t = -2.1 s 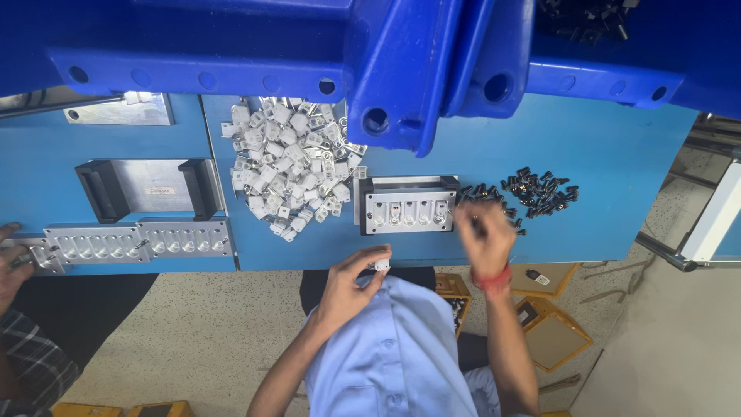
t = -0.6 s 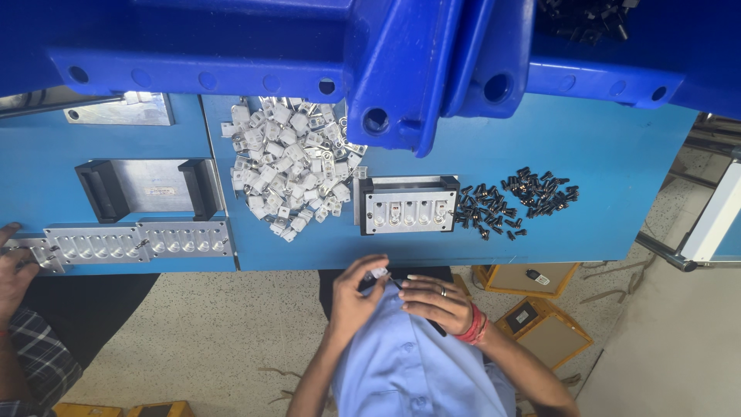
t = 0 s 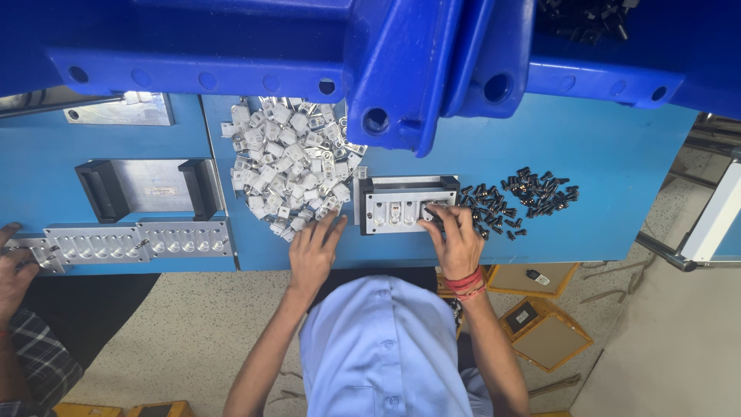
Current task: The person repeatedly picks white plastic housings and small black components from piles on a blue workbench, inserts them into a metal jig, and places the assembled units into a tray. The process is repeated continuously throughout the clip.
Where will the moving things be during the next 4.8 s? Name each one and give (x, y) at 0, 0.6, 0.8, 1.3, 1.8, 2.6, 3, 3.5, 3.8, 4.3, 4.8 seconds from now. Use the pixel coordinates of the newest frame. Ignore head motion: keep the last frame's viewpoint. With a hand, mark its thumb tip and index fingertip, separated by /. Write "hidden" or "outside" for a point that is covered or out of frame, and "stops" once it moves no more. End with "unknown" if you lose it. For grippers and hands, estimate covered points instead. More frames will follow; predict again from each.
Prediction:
white plastic housing: hidden (362, 252) (376, 260) (382, 269) (383, 270) (414, 227) (412, 212) stops
white plastic housing: hidden hidden hidden hidden hidden hidden (324, 226) (391, 264) (402, 266) (379, 268) (381, 265)
small black screwdriver: (441, 224) (478, 205) (483, 217) (414, 278) (417, 306) hidden hidden (468, 217) (478, 271) (444, 285) (409, 301)
left hand: (327, 236)/(341, 216) (364, 252)/(357, 249) (384, 265)/(379, 252) (395, 277)/(395, 253) (386, 276)/(394, 256) (333, 231)/(310, 219) (329, 233)/(313, 228) (402, 272)/(405, 251) (407, 268)/(410, 249) (384, 273)/(390, 253) (383, 270)/(392, 248)
right hand: (421, 222)/(433, 204) (465, 196)/(471, 187) (474, 206)/(470, 200) (398, 265)/(398, 255) (412, 321)/(406, 310) (410, 237)/(419, 218) (462, 222)/(470, 211) (460, 210)/(465, 197) (451, 259)/(456, 250) (412, 275)/(409, 265) (404, 310)/(401, 299)

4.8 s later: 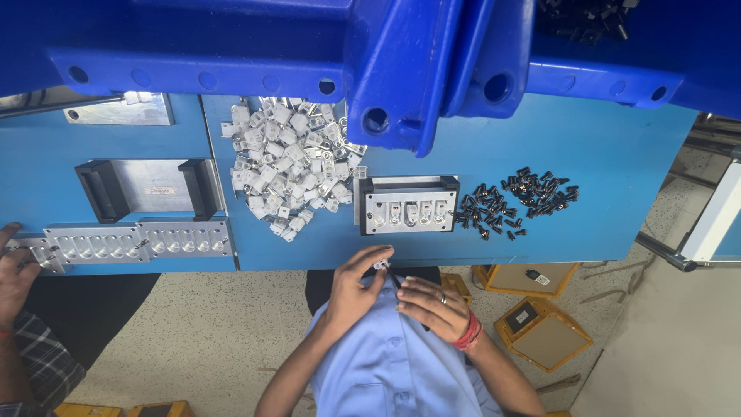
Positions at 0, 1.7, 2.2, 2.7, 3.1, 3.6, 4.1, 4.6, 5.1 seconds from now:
metal jig plate with five slots: (409, 212) (259, 249) (139, 198) (139, 198) (139, 198) hidden hidden hidden hidden
metal jig plate with five slots: (185, 240) (185, 240) (185, 240) (311, 305) (410, 213) stops
white plastic housing: (381, 265) hidden (104, 197) hidden hidden hidden hidden hidden hidden
white plastic housing: hidden hidden hidden hidden hidden (311, 232) (334, 258) (397, 276) (398, 272)
small black screwdriver: (409, 301) (517, 257) (454, 264) (477, 258) (492, 254) (509, 250) (479, 273) (439, 305) (447, 302)
left hand: (383, 270)/(392, 249) (262, 261)/(255, 244) (195, 243)/(160, 218) (322, 287)/(313, 264) (435, 238)/(423, 187) (320, 235)/(301, 223) (331, 253)/(337, 236) (400, 279)/(400, 274) (399, 271)/(408, 258)
right hand: (404, 310)/(400, 299) (497, 242)/(504, 234) (445, 251)/(444, 240) (475, 260)/(470, 255) (521, 255)/(518, 249) (490, 239)/(500, 233) (411, 275)/(413, 265) (417, 309)/(423, 294) (423, 297)/(429, 286)

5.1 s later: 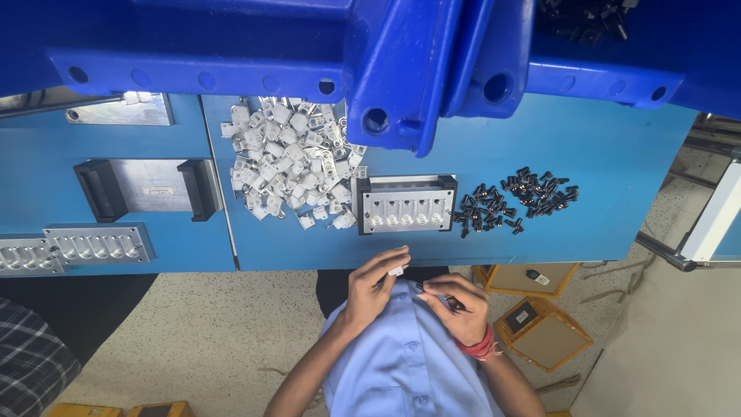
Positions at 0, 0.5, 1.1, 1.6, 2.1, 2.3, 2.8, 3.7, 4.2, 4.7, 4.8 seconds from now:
white plastic housing: (396, 271) (387, 266) (383, 247) (379, 213) stops
white plastic housing: hidden hidden hidden hidden hidden hidden hidden (381, 275) (385, 270) (388, 231) (393, 214)
small black screwdriver: (446, 301) hidden hidden hidden (474, 248) (470, 255) (434, 266) (425, 296) (419, 317) (441, 282) (445, 275)
left hand: (397, 270)/(407, 257) (389, 271)/(397, 257) (385, 253)/(390, 233) (381, 230)/(371, 202) (364, 223)/(356, 207) (370, 230)/(369, 212) (366, 219)/(358, 201) (382, 282)/(383, 264) (388, 275)/(394, 258) (389, 240)/(387, 222) (396, 227)/(391, 208)
right hand: (421, 296)/(427, 285) (420, 275)/(418, 268) (421, 318)/(423, 307) (481, 257)/(478, 247) (460, 238)/(470, 233) (455, 244)/(465, 241) (420, 258)/(424, 253) (392, 286)/(391, 282) (413, 327)/(407, 315) (413, 319)/(420, 307) (421, 310)/(430, 300)

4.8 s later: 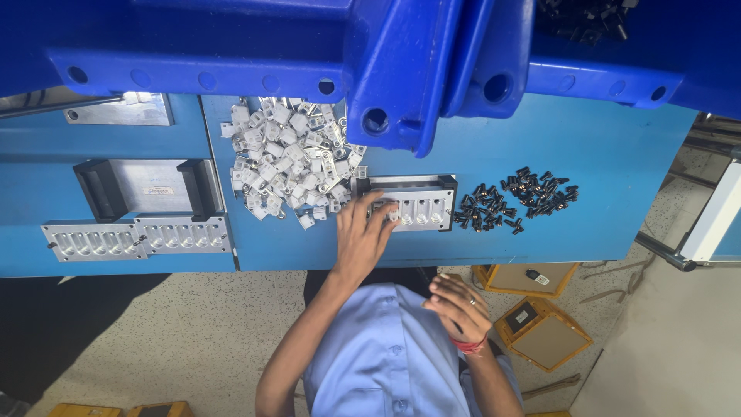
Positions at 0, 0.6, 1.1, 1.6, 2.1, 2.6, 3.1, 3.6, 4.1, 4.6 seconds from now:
white plastic housing: (347, 217) (347, 217) (375, 256) (386, 268) (389, 279) (373, 270) (387, 272) (384, 271) (413, 230) (409, 211)
small black screwdriver: (446, 274) (467, 240) (424, 266) (424, 287) (425, 315) (410, 313) (423, 313) (421, 308) (462, 272) (496, 242)
left hand: (396, 226)/(392, 207) (351, 237)/(352, 224) (379, 263)/(379, 248) (390, 274)/(394, 256) (390, 283)/(398, 263) (375, 277)/(385, 259) (388, 276)/(396, 258) (387, 274)/(394, 253) (345, 227)/(330, 213) (336, 242)/(333, 229)
right hand: (422, 309)/(431, 299) (451, 233)/(464, 223) (407, 264)/(415, 258) (416, 273)/(413, 264) (416, 315)/(409, 301) (396, 307)/(393, 296) (407, 304)/(403, 292) (402, 296)/(400, 288) (401, 241)/(414, 220) (476, 233)/(482, 224)

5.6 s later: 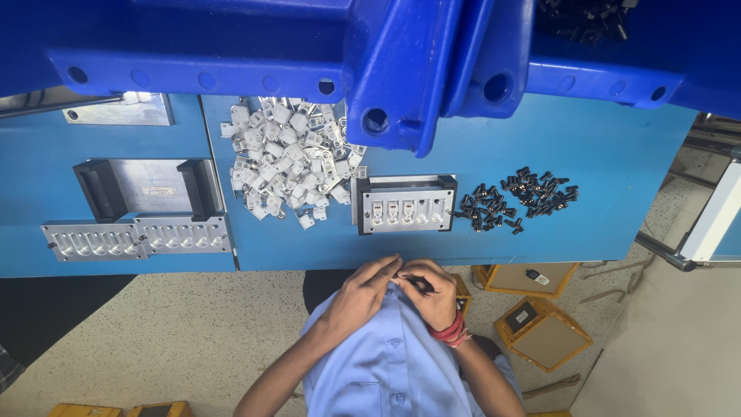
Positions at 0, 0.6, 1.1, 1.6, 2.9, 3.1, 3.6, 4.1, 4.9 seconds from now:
white plastic housing: (394, 275) (389, 274) (385, 273) (404, 276) (424, 210) stops
white plastic housing: hidden hidden hidden hidden (345, 237) (355, 245) (393, 264) (390, 272) (393, 275)
small black screwdriver: (419, 284) (429, 286) (422, 313) (421, 282) (440, 219) (455, 224) (462, 225) (415, 283) (422, 308)
left hand: (386, 281)/(398, 259) (403, 285)/(412, 263) (389, 279)/(395, 258) (400, 309)/(402, 259) (344, 243)/(345, 226) (353, 252)/(357, 236) (399, 270)/(402, 253) (398, 282)/(402, 263) (399, 282)/(401, 257)
right hand: (397, 281)/(403, 273) (410, 290)/(417, 276) (415, 317)/(409, 306) (403, 292)/(412, 271) (418, 222)/(432, 200) (444, 221)/(450, 205) (459, 225)/(460, 216) (400, 281)/(405, 270) (416, 311)/(412, 305)

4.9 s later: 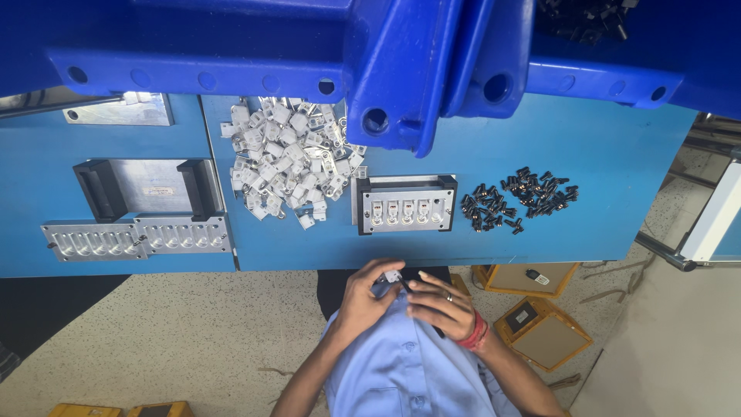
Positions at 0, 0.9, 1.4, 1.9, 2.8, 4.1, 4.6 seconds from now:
metal jig plate with five slots: (182, 235) (182, 235) (182, 235) (182, 235) (182, 235) (182, 235) (369, 271)
white plastic housing: (393, 276) (438, 210) stops
white plastic housing: (306, 220) (309, 231) (389, 273) (391, 274) (395, 277) (370, 288) (463, 283)
small black screwdriver: (421, 308) (497, 234) (481, 227) (463, 252) (424, 307) hidden hidden
left hand: (399, 282)/(401, 258) (315, 238)/(307, 226) (403, 274)/(393, 264) (393, 291)/(401, 271) (399, 281)/(405, 260) (206, 255)/(171, 226) (372, 289)/(360, 238)
right hand: (416, 311)/(412, 305) (477, 225)/(485, 214) (465, 222)/(476, 213) (398, 294)/(405, 281) (420, 311)/(415, 303) (358, 304)/(370, 278) (457, 291)/(461, 277)

